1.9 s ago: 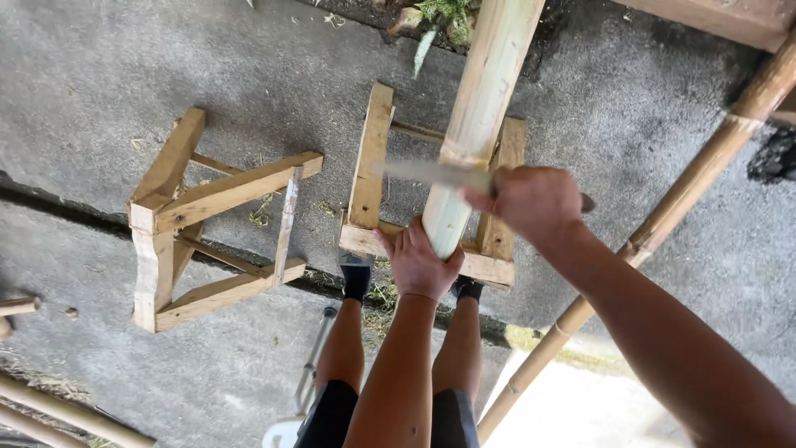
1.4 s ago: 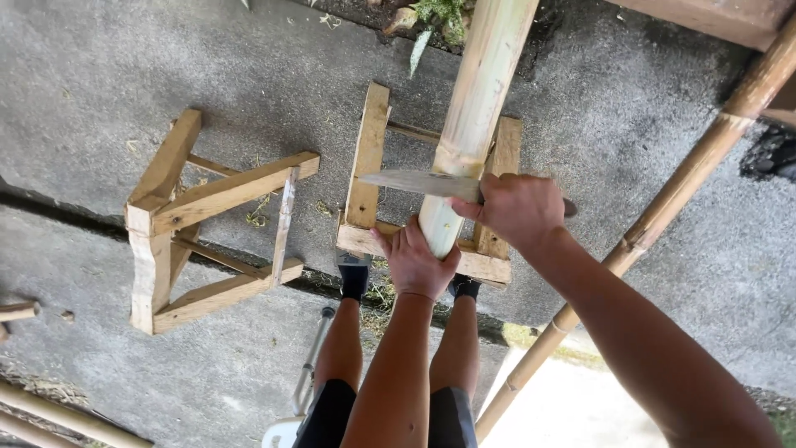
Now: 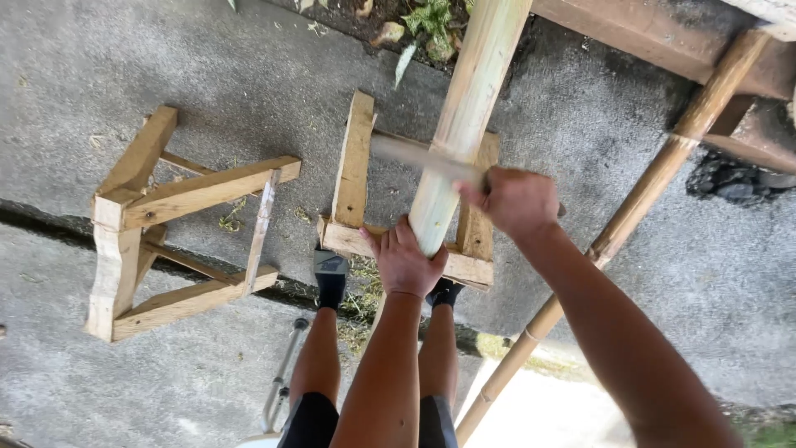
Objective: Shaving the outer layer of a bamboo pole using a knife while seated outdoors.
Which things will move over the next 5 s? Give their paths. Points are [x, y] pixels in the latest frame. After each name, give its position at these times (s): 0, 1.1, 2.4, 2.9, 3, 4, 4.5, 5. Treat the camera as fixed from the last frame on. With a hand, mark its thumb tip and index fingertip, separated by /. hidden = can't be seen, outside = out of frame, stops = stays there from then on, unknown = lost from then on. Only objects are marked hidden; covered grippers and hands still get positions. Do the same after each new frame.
long knife: [450, 167] [458, 147] [441, 178] [444, 179] [438, 209] [458, 134] [436, 184] [445, 172]
right hand: [464, 166]/[500, 187] [470, 171]/[489, 189] [448, 199]/[477, 195] [450, 199]/[481, 196] [441, 226]/[481, 218] [456, 158]/[504, 174] [437, 205]/[486, 203] [447, 193]/[497, 195]

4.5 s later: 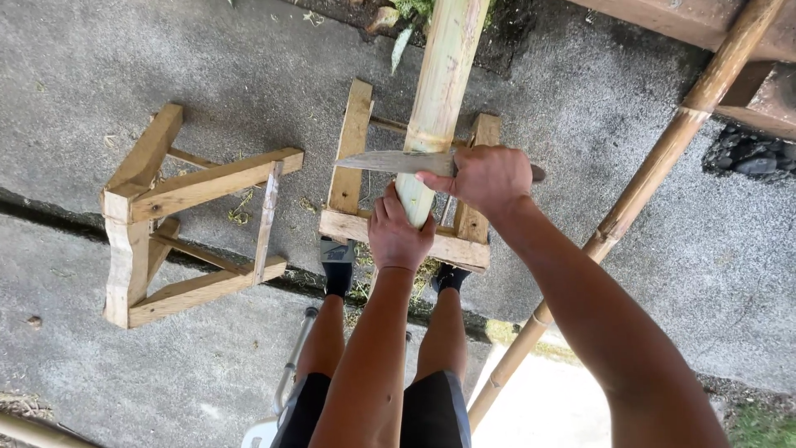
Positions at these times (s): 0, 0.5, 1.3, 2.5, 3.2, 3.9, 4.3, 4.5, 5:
long knife: [425, 163] [434, 150] [414, 134] [411, 125] [420, 146] [436, 150] [422, 131] [429, 148] [415, 138]
right hand: [426, 183]/[477, 182] [435, 171]/[487, 172] [418, 162]/[455, 186] [411, 152]/[445, 181] [426, 165]/[466, 175] [437, 169]/[481, 171] [425, 155]/[449, 180] [430, 169]/[473, 181] [421, 161]/[457, 176]

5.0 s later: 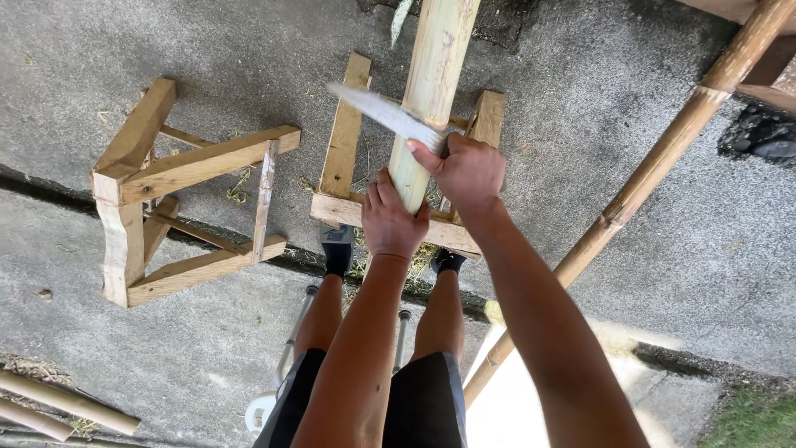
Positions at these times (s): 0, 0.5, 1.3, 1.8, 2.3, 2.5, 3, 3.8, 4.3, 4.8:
long knife: [404, 124] [420, 134] [420, 136] [410, 150] [432, 152] [434, 123] [461, 96] [421, 144] [417, 171] [419, 165]
left hand: [423, 200]/[381, 168] [422, 201]/[379, 166] [421, 204]/[380, 171] [419, 203]/[379, 171] [420, 207]/[380, 175] [420, 206]/[380, 172] [418, 205]/[384, 176] [421, 212]/[393, 179] [421, 210]/[399, 186] [420, 209]/[394, 178]
right hand: [410, 150]/[449, 165] [423, 153]/[471, 163] [420, 154]/[472, 169] [418, 171]/[461, 178] [430, 181]/[473, 166] [451, 117]/[494, 145] [455, 133]/[477, 156] [423, 185]/[466, 184] [420, 195]/[462, 184] [421, 191]/[464, 185]

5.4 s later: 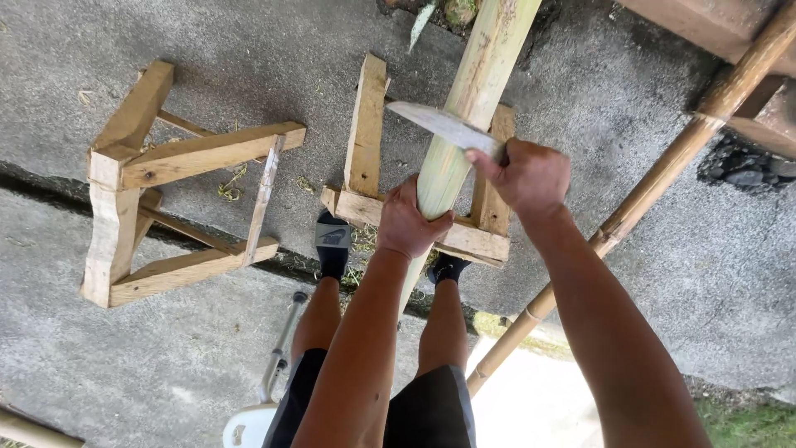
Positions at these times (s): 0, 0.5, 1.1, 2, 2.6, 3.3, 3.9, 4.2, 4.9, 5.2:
long knife: [460, 133] [445, 166] [448, 168] [448, 159] [468, 133] [421, 239] [428, 223] [435, 217] [471, 127] [467, 131]
pale green bamboo pole: [442, 177] [442, 185] [439, 186] [441, 178] [437, 188] [429, 200] stops
left hand: [449, 211]/[422, 175] [452, 213]/[422, 179] [450, 210]/[423, 174] [450, 209]/[427, 171] [447, 231]/[401, 185] [431, 258]/[394, 210] stops
right hand: [467, 160]/[500, 174] [453, 184]/[492, 184] [455, 179]/[498, 181] [465, 162]/[502, 186] [474, 170]/[501, 191] [434, 239]/[471, 243] [435, 228]/[473, 224] [441, 225]/[479, 219] [465, 177]/[501, 198] [465, 170]/[498, 189]

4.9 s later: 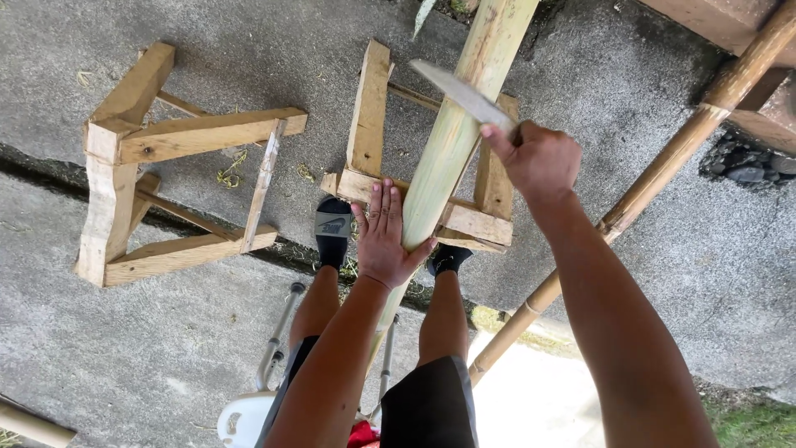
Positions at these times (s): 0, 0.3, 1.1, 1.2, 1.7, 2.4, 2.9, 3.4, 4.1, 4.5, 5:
long knife: [475, 103] [471, 108] [445, 167] [447, 151] [436, 196] [456, 139] [450, 153] [457, 133] [437, 173] [459, 138] [462, 123]
pale green bamboo pole: [433, 184] [433, 181] [445, 154] [431, 172] [440, 168] [438, 175] [436, 177] [439, 177] [436, 186] [441, 180] [443, 176]
left hand: [432, 238]/[389, 189] [432, 238]/[390, 189] [457, 193]/[413, 163] [448, 196]/[410, 167] [452, 210]/[414, 161] [449, 211]/[410, 173] [449, 210]/[413, 174] [449, 211]/[416, 177] stops
right hand: [469, 155]/[504, 177] [469, 148]/[502, 168] [456, 189]/[486, 196] [457, 175]/[485, 190] [445, 212]/[481, 214] [461, 157]/[498, 177] [452, 173]/[492, 193] [459, 158]/[500, 178] [447, 188]/[495, 189] [463, 159]/[498, 183] [470, 146]/[512, 166]

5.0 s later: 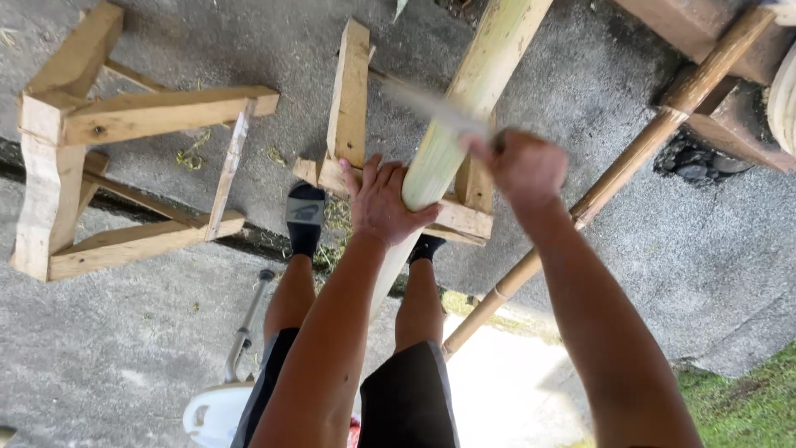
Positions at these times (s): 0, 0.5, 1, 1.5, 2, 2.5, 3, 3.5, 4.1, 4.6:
long knife: [454, 119] [424, 192] [450, 137] [428, 205] [418, 231] [411, 227] [409, 225] [428, 198] [455, 143] [431, 212]
pale green bamboo pole: [430, 172] [428, 168] [428, 179] [422, 187] [415, 190] [421, 188] [428, 188] [424, 184] [426, 190] [428, 191]
left hand: [439, 210]/[404, 172] [442, 217]/[405, 171] [446, 217]/[398, 152] [413, 259]/[358, 211] [412, 260]/[395, 229] [414, 261]/[387, 233] [415, 262]/[383, 223] [412, 264]/[382, 232] stops
right hand: [462, 144]/[501, 166] [433, 201]/[472, 196] [459, 164]/[480, 179] [433, 217]/[459, 212] [423, 245]/[463, 229] [416, 243]/[457, 227] [412, 242]/[453, 240] [428, 216]/[472, 220] [461, 162]/[491, 178] [434, 230]/[479, 215]

